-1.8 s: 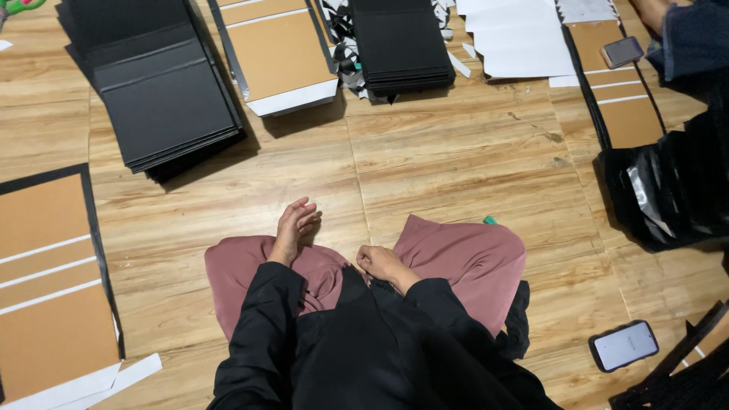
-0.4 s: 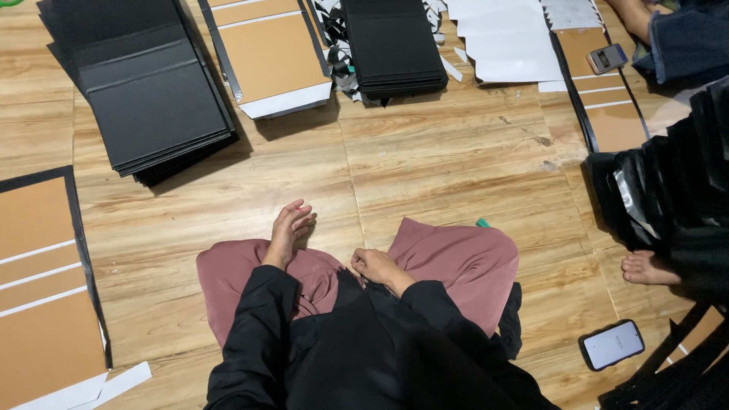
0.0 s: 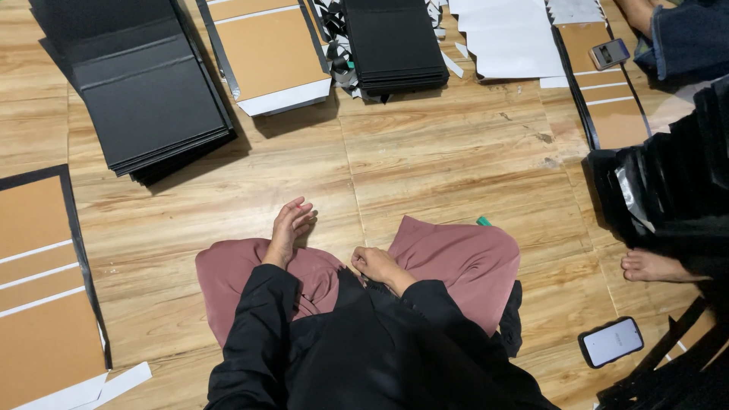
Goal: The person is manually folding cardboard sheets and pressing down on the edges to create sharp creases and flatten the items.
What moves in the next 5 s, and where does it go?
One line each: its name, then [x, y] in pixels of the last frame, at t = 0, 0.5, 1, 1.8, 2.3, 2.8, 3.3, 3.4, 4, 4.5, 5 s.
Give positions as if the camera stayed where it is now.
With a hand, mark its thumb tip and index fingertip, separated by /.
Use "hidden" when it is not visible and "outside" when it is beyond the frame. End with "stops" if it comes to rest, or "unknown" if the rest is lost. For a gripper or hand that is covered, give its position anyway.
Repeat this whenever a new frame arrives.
bunch of black and tan cardboard covers: [260, 28] [260, 28] [260, 28] [260, 28] [260, 28] [260, 28] [260, 28] [260, 28] [260, 28] outside outside
left hand: [299, 208]/[302, 198] [299, 208]/[302, 198] [300, 205]/[305, 196] [302, 204]/[307, 195] [303, 204]/[303, 204] [289, 206]/[298, 207] [279, 199]/[292, 209] [278, 199]/[293, 206] [259, 159]/[272, 158] [231, 67]/[207, 67] [235, 56]/[216, 73]
right hand: [353, 264]/[354, 260] [353, 263]/[355, 258] [352, 261]/[354, 259] [348, 255]/[353, 257] [352, 263]/[357, 266] [345, 255]/[351, 260] [345, 254]/[356, 260] [347, 255]/[357, 259] [353, 258]/[356, 259] [347, 255]/[353, 258] [345, 246]/[355, 256]

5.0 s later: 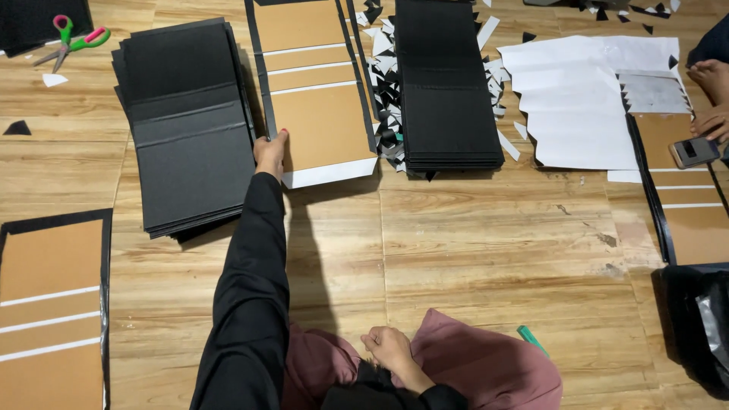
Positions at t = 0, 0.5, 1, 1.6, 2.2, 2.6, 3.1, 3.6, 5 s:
bunch of black and tan cardboard covers: [312, 82] [312, 80] [321, 90] [318, 65] [334, 67] [337, 67] [339, 68] [344, 145] [295, 305]
left hand: [284, 129]/[264, 139] [281, 132]/[267, 141] [313, 172]/[308, 178] [297, 126]/[274, 126] [312, 123]/[304, 130] [333, 127]/[305, 137] [321, 129]/[312, 144] [319, 184]/[320, 184] [241, 330]/[254, 292]
right hand: [363, 335]/[372, 350] [365, 334]/[371, 350] [364, 331]/[370, 350] [366, 333]/[372, 352] [367, 329]/[373, 350] [367, 329]/[372, 349] [367, 328]/[373, 349] [368, 330]/[372, 351] [378, 239]/[368, 232]

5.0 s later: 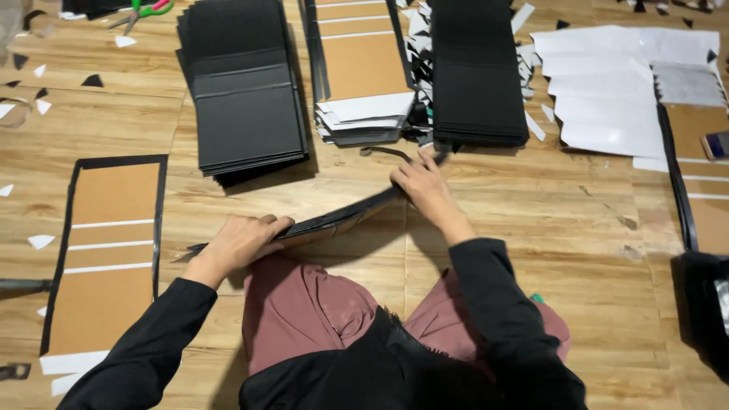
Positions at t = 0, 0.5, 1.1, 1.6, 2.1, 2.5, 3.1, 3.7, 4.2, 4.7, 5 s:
bunch of black and tan cardboard covers: [330, 222] [389, 225] [394, 230] [384, 232] [388, 231] [380, 229] [380, 264] [384, 295] [391, 291] [368, 283] [291, 293]
left hand: [279, 248]/[293, 217] [339, 238]/[344, 211] [403, 240]/[403, 212] [404, 241]/[402, 215] [386, 237]/[381, 215] [321, 241]/[303, 219] [303, 277]/[307, 263] [318, 325]/[330, 313] [291, 303]/[281, 300] [276, 318]/[272, 318] [193, 352]/[189, 347]
right hand: [405, 184]/[397, 175] [464, 237]/[461, 214] [520, 229]/[517, 209] [490, 241]/[541, 201] [443, 237]/[457, 218] [444, 233]/[457, 216] [462, 283]/[455, 263] [406, 314]/[370, 326] [410, 316]/[413, 310] [492, 297]/[468, 292] [424, 274]/[416, 279]

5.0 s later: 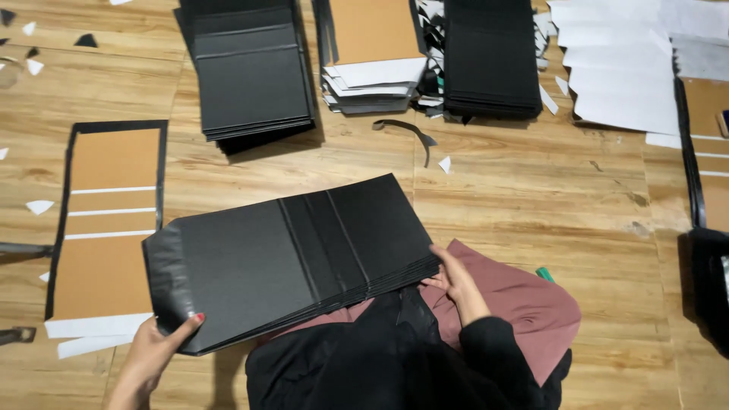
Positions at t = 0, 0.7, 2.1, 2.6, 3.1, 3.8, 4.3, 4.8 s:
bunch of black and tan cardboard covers: [298, 260] [298, 254] [416, 91] [494, 1] [487, 15] stops
bunch of black and tan cardboard covers: [371, 18] [371, 18] [371, 18] [371, 18] [371, 18] outside [362, 43] [333, 200]
left hand: [201, 316]/[197, 311] [222, 302]/[229, 290] [344, 35]/[317, 9] [365, 111]/[356, 79] [344, 143]/[336, 132] [347, 43]/[322, 55] [359, 95]/[346, 104] [278, 258]/[265, 243]
right hand: [432, 244]/[423, 250] [396, 238]/[390, 238] [491, 195]/[480, 192] [504, 62]/[514, 85] [470, 150]/[495, 138] [402, 195]/[411, 176] [416, 186]/[424, 172] [394, 175]/[368, 133]

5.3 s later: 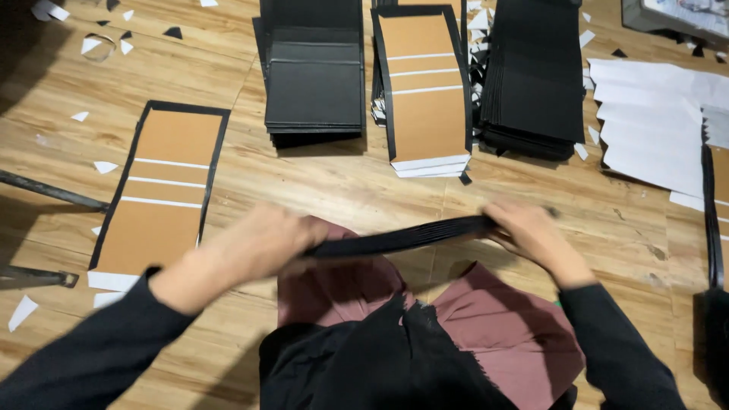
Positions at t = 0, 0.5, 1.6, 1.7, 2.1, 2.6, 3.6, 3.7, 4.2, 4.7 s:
bunch of black and tan cardboard covers: [393, 240] [461, 226] [472, 265] [486, 241] [653, 38] [546, 54] [547, 67] stops
bunch of black and tan cardboard covers: [424, 87] [424, 87] [424, 87] [424, 87] [424, 87] [429, 84] [422, 180] [427, 220] [407, 236] [413, 213]
left hand: [321, 266]/[324, 239] [373, 197]/[382, 189] [417, 248]/[411, 253] [433, 227]/[424, 231] [571, 1]/outside [403, 150]/[381, 137] [393, 180]/[386, 174] [377, 216]/[374, 217] [367, 207]/[367, 211] [361, 209]/[365, 186]
right hand: [487, 237]/[486, 217] [517, 250]/[523, 226] [530, 278]/[533, 284] [551, 270]/[546, 280] [637, 149]/[625, 147] [541, 124]/[550, 141] [478, 224]/[538, 214] [495, 242]/[536, 218] [508, 261]/[541, 255] [500, 258]/[542, 246]

